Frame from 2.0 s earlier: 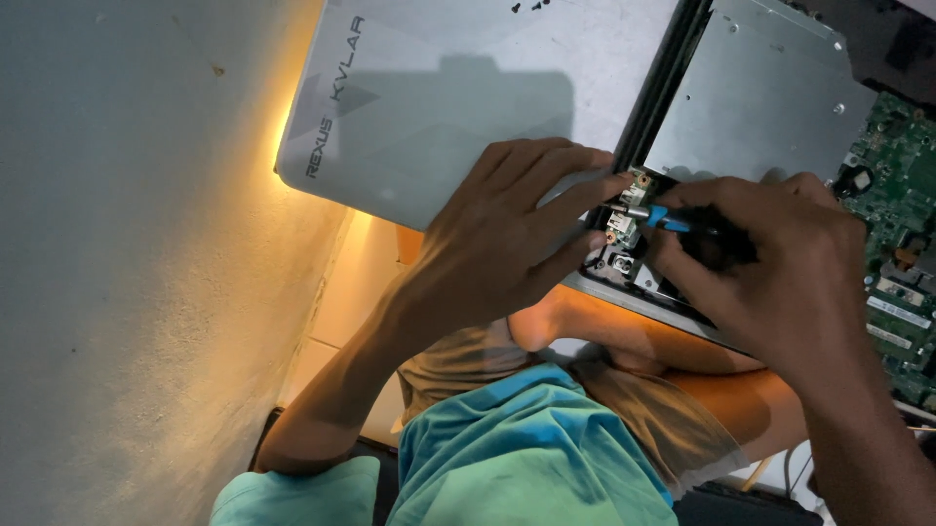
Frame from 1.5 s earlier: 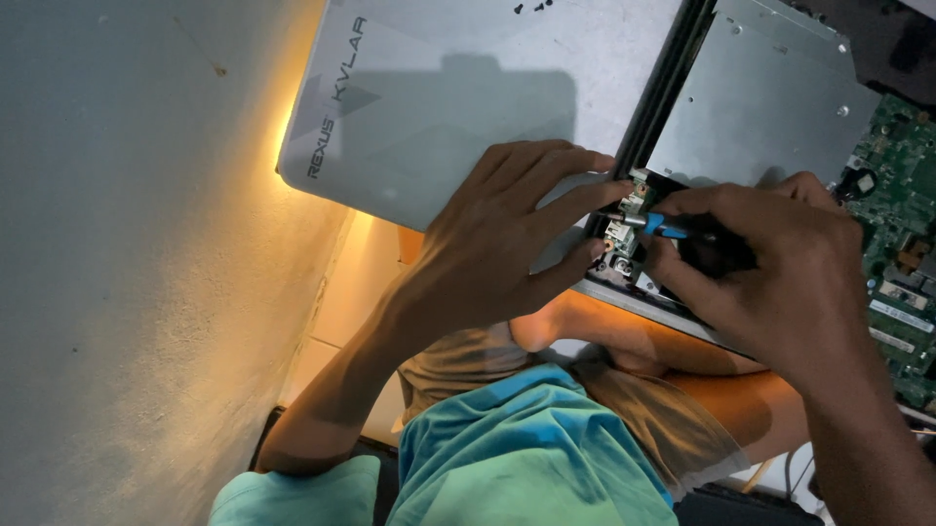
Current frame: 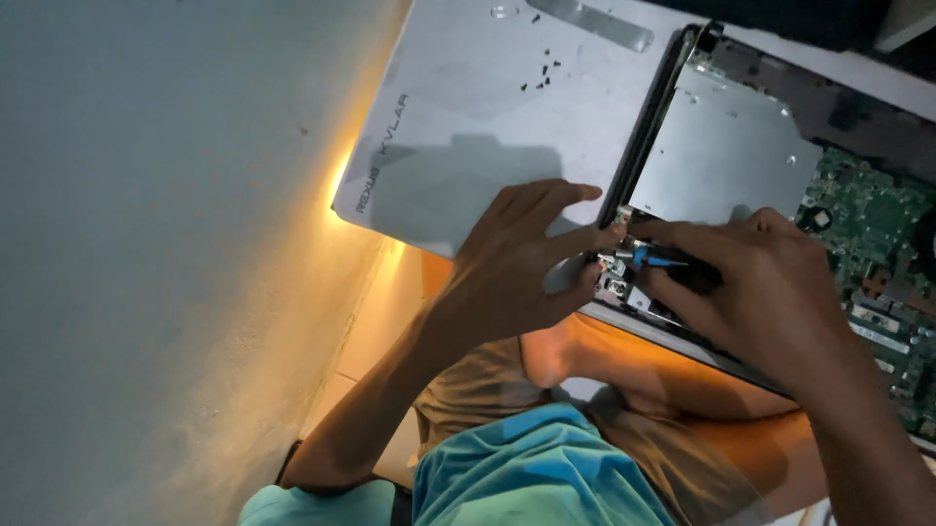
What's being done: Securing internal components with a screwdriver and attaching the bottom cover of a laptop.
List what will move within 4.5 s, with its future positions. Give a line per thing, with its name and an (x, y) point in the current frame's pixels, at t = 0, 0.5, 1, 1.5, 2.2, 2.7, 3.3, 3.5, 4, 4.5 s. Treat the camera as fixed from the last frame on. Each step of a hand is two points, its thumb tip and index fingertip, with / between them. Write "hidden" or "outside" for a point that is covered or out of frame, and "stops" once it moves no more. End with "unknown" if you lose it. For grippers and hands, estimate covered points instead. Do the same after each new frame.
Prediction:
blue and black screwdriver: (655, 259) (780, 134) (683, 129) (678, 120) (684, 117) (682, 115) (679, 122) (685, 123) stops
left hand: (591, 267)/(614, 234) (541, 50)/(547, 35) (519, 51)/(531, 45) (514, 37)/(532, 35) (523, 64)/(552, 53) (511, 73)/(519, 70) (514, 75)/(515, 66) (515, 75)/(510, 64) (480, 75)/(502, 57) (503, 68)/(510, 65)
right hand: (656, 278)/(653, 236) (742, 182)/(747, 103) (681, 146)/(682, 114) (681, 141)/(678, 110) (683, 138)/(687, 107) (684, 135)/(687, 105) (675, 140)/(680, 112) (681, 143)/(683, 110) stops

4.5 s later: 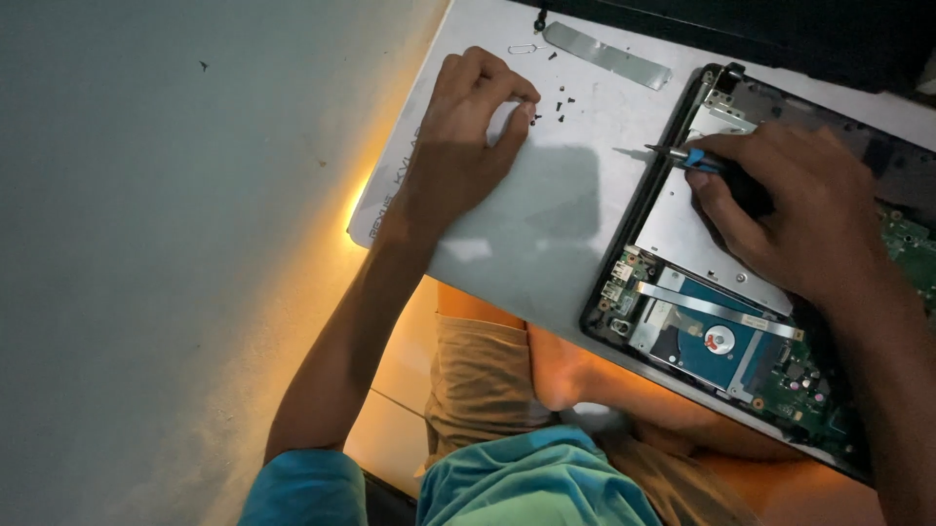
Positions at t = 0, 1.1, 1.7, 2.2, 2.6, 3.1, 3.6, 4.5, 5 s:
blue and black screwdriver: (709, 164) (699, 166) (694, 169) (681, 199) (673, 206) (658, 212) (683, 265) (652, 263) (666, 257)
tiny black screw: (537, 117) (574, 106) (608, 197) (619, 196) (613, 204) hidden hidden hidden hidden
left hand: (523, 110)/(530, 107) (562, 112)/(570, 105) (601, 209)/(598, 201) (609, 213)/(606, 202) (610, 216)/(606, 206) (603, 218)/(603, 206) (619, 274)/(619, 263) (607, 278)/(622, 253) (611, 283)/(618, 256)
right hand: (705, 179)/(711, 153) (698, 183)/(704, 156) (690, 189)/(693, 159) (696, 206)/(701, 188) (690, 207)/(694, 198) (684, 237)/(673, 200) (732, 282)/(701, 256) (703, 300)/(687, 262) (689, 265)/(682, 241)

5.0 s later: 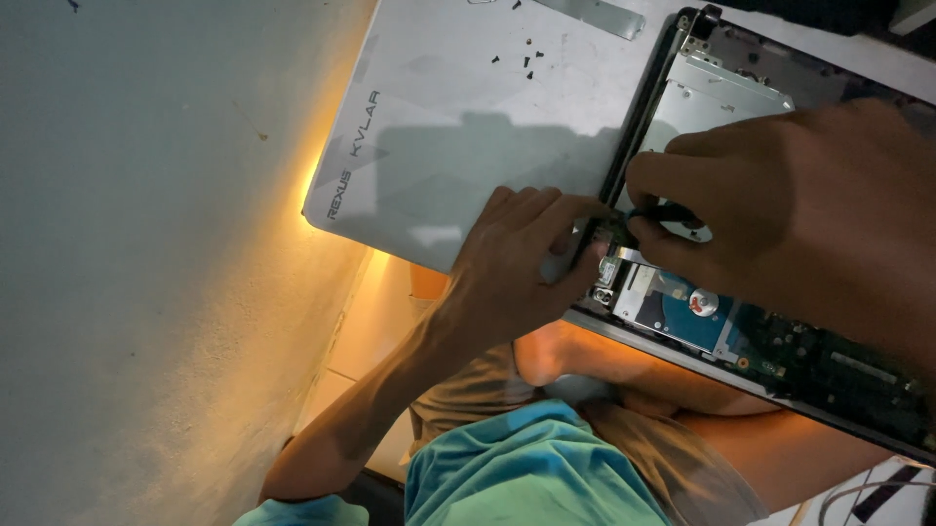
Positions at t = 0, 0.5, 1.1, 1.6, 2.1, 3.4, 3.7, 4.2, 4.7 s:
blue and black screwdriver: (651, 215) (721, 184) (659, 177) (609, 122) (560, 36) (562, 10) (558, 22) (622, 25) (707, 260)
small green USB board with ribbon cable: (610, 248) (598, 242) (611, 237) (560, 149) (505, 62) (521, 51) (520, 48) (540, 55) (617, 220)
left hand: (596, 246)/(602, 217) (613, 264)/(600, 214) (616, 265)/(611, 209) (569, 186)/(562, 154) (531, 78)/(521, 63) (530, 76)/(533, 32) (524, 73)/(528, 34) (537, 79)/(524, 36) (603, 236)/(604, 206)
right hand: (675, 221)/(667, 196) (735, 204)/(736, 182) (659, 236)/(655, 179) (597, 159)/(581, 143) (560, 66)/(546, 31) (548, 43)/(549, 34) (546, 48)/(549, 39) (631, 59)/(647, 16) (709, 306)/(694, 244)

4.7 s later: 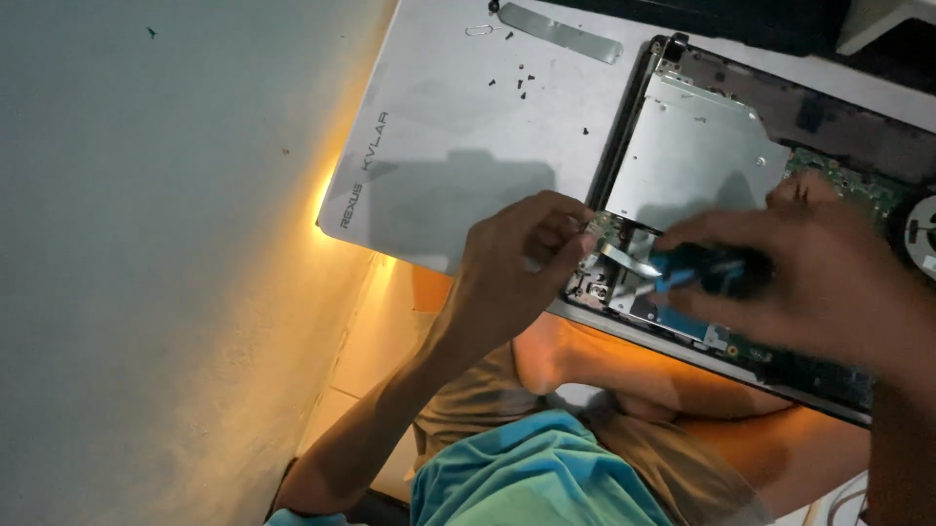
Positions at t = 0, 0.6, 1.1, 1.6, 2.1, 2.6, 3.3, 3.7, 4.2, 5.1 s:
blue and black screwdriver: (687, 269) (683, 293) (688, 307) (683, 312) (677, 320) (685, 322) (688, 326) (686, 321) (684, 320) (635, 317)
small green USB board with ribbon cable: (600, 234) (591, 245) (592, 249) (590, 248) (595, 253) (593, 256) (599, 252) (600, 253) (597, 252) (601, 259)
left hand: (588, 249)/(587, 222) (585, 259)/(568, 263) (583, 259)/(577, 256) (584, 256)/(574, 258) (582, 281)/(592, 233) (570, 270)/(593, 239) (568, 273)/(588, 247) (575, 279)/(592, 254) (573, 290)/(592, 265) (565, 285)/(583, 262)
right hand: (692, 313)/(674, 255) (684, 304)/(686, 264) (680, 310)/(689, 276) (672, 309)/(688, 279) (674, 315)/(686, 291) (688, 324)/(693, 289) (685, 314)/(703, 287) (689, 309)/(698, 285) (701, 320)/(702, 285) (642, 310)/(619, 262)

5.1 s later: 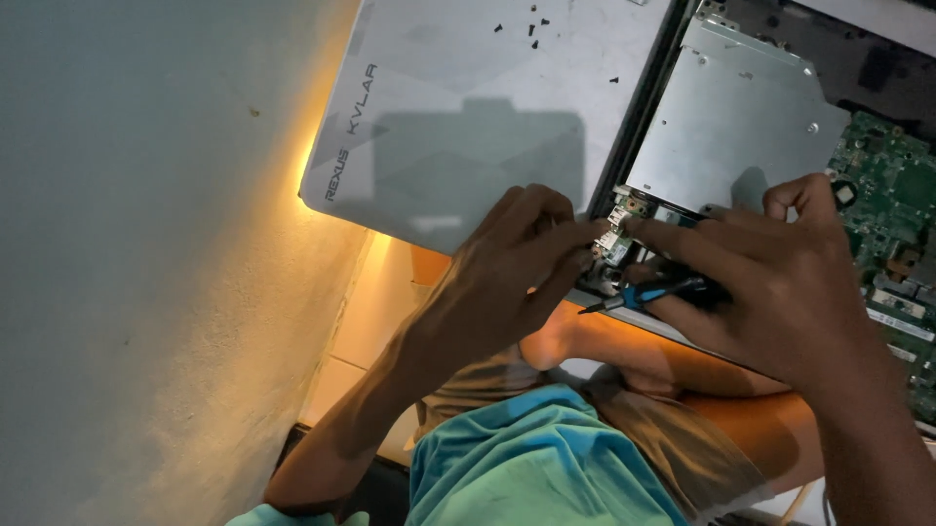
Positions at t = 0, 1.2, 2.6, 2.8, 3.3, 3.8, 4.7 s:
blue and black screwdriver: (652, 292) (652, 284) (651, 288) (694, 284) (808, 88) (705, 112) (698, 125)
small green USB board with ribbon cable: (619, 226) (618, 231) (620, 230) (624, 222) (603, 213) stops
left hand: (577, 256)/(599, 231) (585, 256)/(597, 228) (581, 258)/(613, 209) (590, 257)/(611, 216) (560, 123)/(581, 86) outside (516, 13)/(519, 13)
right hand: (661, 284)/(638, 231) (662, 285)/(658, 211) (663, 294)/(641, 229) (693, 284)/(686, 211) (774, 120)/(782, 41) (731, 135)/(736, 86) (718, 159)/(737, 99)

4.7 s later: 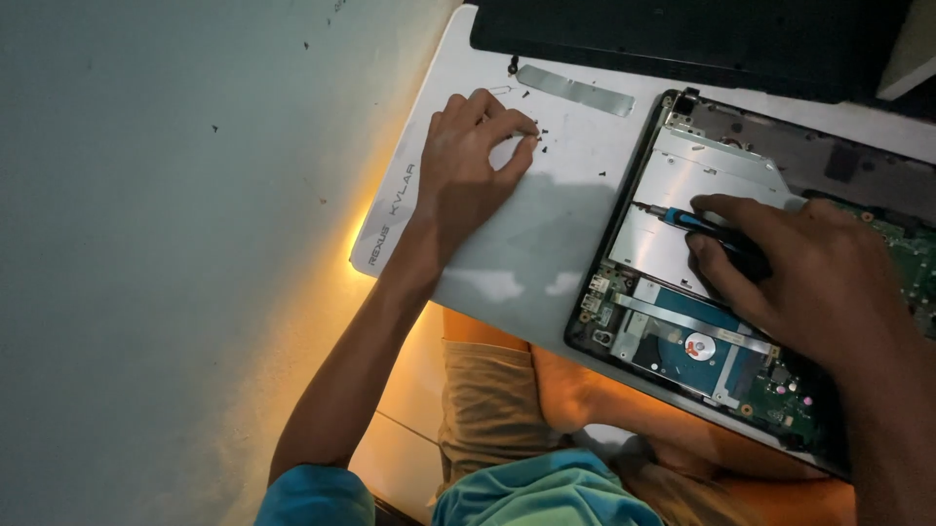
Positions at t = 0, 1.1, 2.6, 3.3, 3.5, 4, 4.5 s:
blue and black screwdriver: (690, 222) (697, 222) (662, 245) (649, 278) (640, 276) (634, 276) (658, 272)
tiny black screw: hidden (517, 137) (594, 230) (609, 265) hidden hidden hidden
left hand: (529, 141)/(531, 140) (511, 141)/(512, 139) (581, 235)/(582, 230) (599, 271)/(602, 258) (600, 272)/(597, 258) (596, 275)/(608, 262) (598, 277)/(598, 267)
right hand: (710, 251)/(723, 202) (709, 249)/(726, 201) (697, 268)/(694, 236) (705, 301)/(685, 276) (688, 305)/(676, 278) (676, 293)/(682, 280) (693, 282)/(689, 250)

